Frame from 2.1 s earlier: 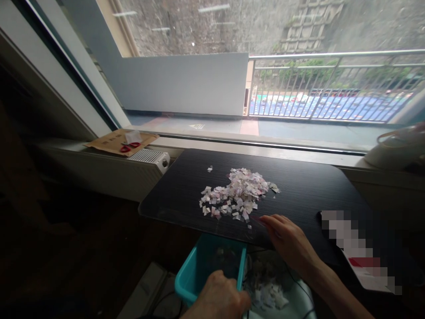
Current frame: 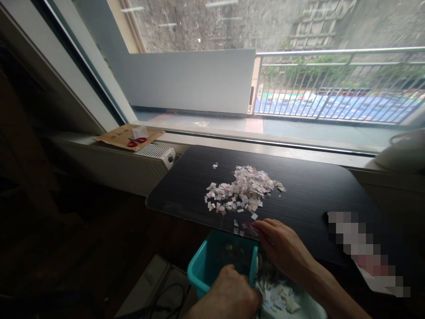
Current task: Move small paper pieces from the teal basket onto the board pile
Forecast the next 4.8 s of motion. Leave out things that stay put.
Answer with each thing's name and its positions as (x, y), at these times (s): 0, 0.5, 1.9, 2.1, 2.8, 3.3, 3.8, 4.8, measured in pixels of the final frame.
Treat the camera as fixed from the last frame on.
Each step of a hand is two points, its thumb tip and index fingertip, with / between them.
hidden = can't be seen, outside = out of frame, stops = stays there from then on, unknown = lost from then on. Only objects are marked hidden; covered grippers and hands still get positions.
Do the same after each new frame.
teal plastic basket: (224, 263) (227, 263) (221, 262) (213, 260) (198, 261) (198, 260) (198, 261) (202, 260)
pale green bin with black lines: (287, 291) (283, 300) (278, 295) (277, 285) (261, 280) (262, 279) (262, 280) (267, 281)
translucent pink plastic scraper: (251, 228) (246, 234) (246, 235) (261, 220) (269, 214) (274, 218) (276, 220) (273, 236)
left hand: (251, 318)/(247, 310) (255, 315)/(252, 307) (250, 317)/(246, 306) (239, 315)/(239, 306) (221, 305)/(224, 302) (221, 304)/(225, 303) (221, 305)/(225, 304) (226, 304)/(230, 302)
right hand: (262, 229)/(253, 227) (257, 237)/(248, 237) (257, 240)/(246, 237) (268, 228)/(258, 225) (277, 216)/(268, 214) (284, 223)/(277, 223) (285, 222)/(278, 221) (284, 236)/(276, 239)

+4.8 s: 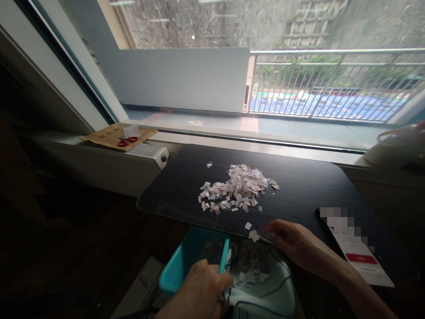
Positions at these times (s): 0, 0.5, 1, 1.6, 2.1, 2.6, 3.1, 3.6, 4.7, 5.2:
teal plastic basket: (196, 261) (193, 261) (197, 261) (202, 260) (201, 260) (202, 260) (206, 262) (206, 263) (209, 264) (215, 264)
pale green bin with black lines: (261, 279) (258, 278) (262, 279) (267, 281) (265, 280) (267, 281) (272, 283) (272, 283) (274, 286) (279, 289)
translucent pink plastic scraper: (267, 234) (257, 236) (263, 216) (261, 209) (257, 211) (256, 212) (262, 217) (260, 215) (257, 213) (245, 226)
left hand: (220, 305)/(224, 302) (217, 302)/(222, 299) (222, 305)/(226, 304) (226, 307)/(229, 304) (224, 308)/(228, 303) (226, 312)/(228, 306) (232, 315)/(233, 307) (234, 314)/(233, 306) (237, 318)/(235, 310) outside/(242, 311)
right hand: (277, 233)/(269, 237) (267, 235)/(256, 235) (273, 220)/(262, 217) (269, 210)/(260, 206) (265, 213)/(257, 210) (262, 215)/(253, 212) (272, 218)/(262, 216) (272, 215)/(263, 212) (265, 220)/(256, 215) (257, 226)/(248, 225)

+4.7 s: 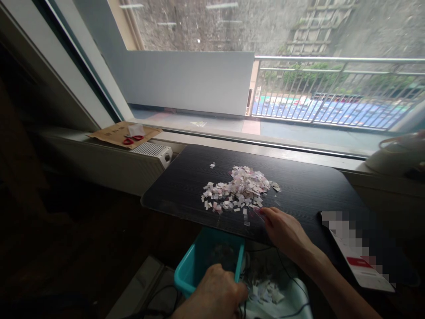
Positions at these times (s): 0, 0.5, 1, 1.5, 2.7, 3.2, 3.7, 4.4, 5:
teal plastic basket: (211, 262) (217, 263) (224, 262) (214, 262) (200, 262) stops
pale green bin with black lines: (275, 286) (280, 289) (285, 293) (277, 286) (263, 282) stops
translucent pink plastic scraper: (260, 214) (248, 226) (245, 228) (255, 213) (261, 212) (265, 222) (253, 211) (259, 211) (247, 211)
left hand: (237, 317)/(236, 309) outside/(243, 310) (251, 316)/(248, 309) (241, 316)/(240, 308) (222, 311)/(224, 304) (224, 308)/(226, 303) (222, 309)/(225, 305) stops
right hand: (267, 221)/(258, 216) (259, 227)/(250, 226) (252, 232)/(242, 232) (262, 217)/(254, 213) (270, 216)/(261, 214) (274, 222)/(263, 221) (264, 213)/(254, 212) (267, 216)/(257, 214) (259, 215)/(246, 216)

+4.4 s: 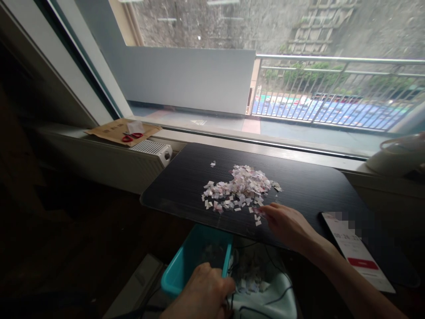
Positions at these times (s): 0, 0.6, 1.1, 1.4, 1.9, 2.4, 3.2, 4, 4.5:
teal plastic basket: (198, 261) (197, 262) (202, 261) (200, 263) (204, 262) (207, 263) (214, 262) (217, 262) (218, 263)
pale green bin with black lines: (262, 282) (262, 280) (267, 283) (267, 282) (271, 284) (275, 287) (283, 289) (286, 289) (286, 290)
translucent pink plastic scraper: (260, 211) (248, 210) (272, 229) (265, 220) (271, 237) (275, 243) (286, 246) (283, 242) (280, 242)
left hand: (224, 312)/(226, 306) (221, 312)/(225, 307) (226, 311)/(230, 304) (226, 310)/(227, 306) (232, 313)/(233, 309) (234, 315)/(235, 312) (244, 315)/(243, 309) (248, 315)/(246, 309) (246, 318)/(247, 310)
right hand: (268, 216)/(258, 214) (260, 215)/(247, 216) (282, 228)/(268, 228) (277, 224)/(263, 223) (285, 241)/(270, 240) (288, 248)/(271, 245) (303, 254)/(286, 254) (296, 244)/(288, 249) (294, 244)/(286, 249)

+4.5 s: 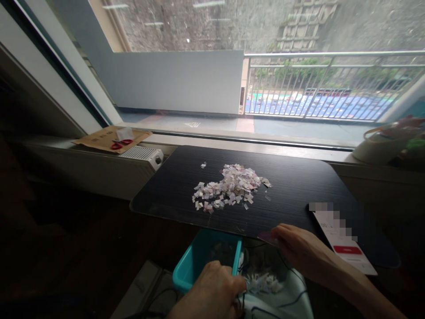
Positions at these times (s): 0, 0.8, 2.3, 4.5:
teal plastic basket: (209, 263) (210, 263) (218, 262) (190, 259)
pale green bin with black lines: (275, 283) (273, 279) (278, 282) (248, 261)
translucent pink plastic scraper: (268, 237) (276, 199) (246, 215) (260, 207)
left hand: (237, 314)/(237, 306) (236, 306)/(235, 300) (243, 306)/(243, 301) (224, 290)/(213, 287)
right hand: (281, 238)/(274, 244) (281, 202)/(276, 196) (252, 219)/(243, 215) (266, 212)/(259, 205)

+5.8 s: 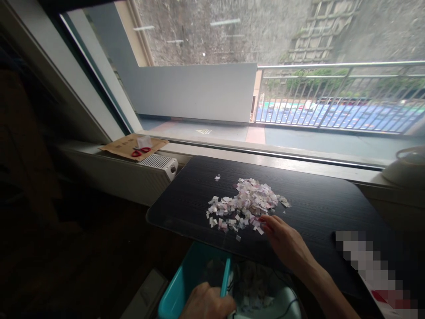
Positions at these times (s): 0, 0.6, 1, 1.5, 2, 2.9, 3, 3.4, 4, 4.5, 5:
translucent pink plastic scraper: (263, 222) (267, 225) (261, 234) (262, 236) (257, 237) (264, 236) (260, 235) (259, 233) (249, 240) (251, 235) (263, 236)
right hand: (267, 225)/(259, 221) (275, 230)/(265, 224) (271, 236)/(261, 234) (270, 239)/(260, 235) (266, 241)/(254, 236) (272, 239)/(262, 234) (271, 238)/(260, 233) (267, 236)/(258, 230) (257, 240)/(251, 235) (261, 237)/(255, 231) (268, 237)/(262, 231)

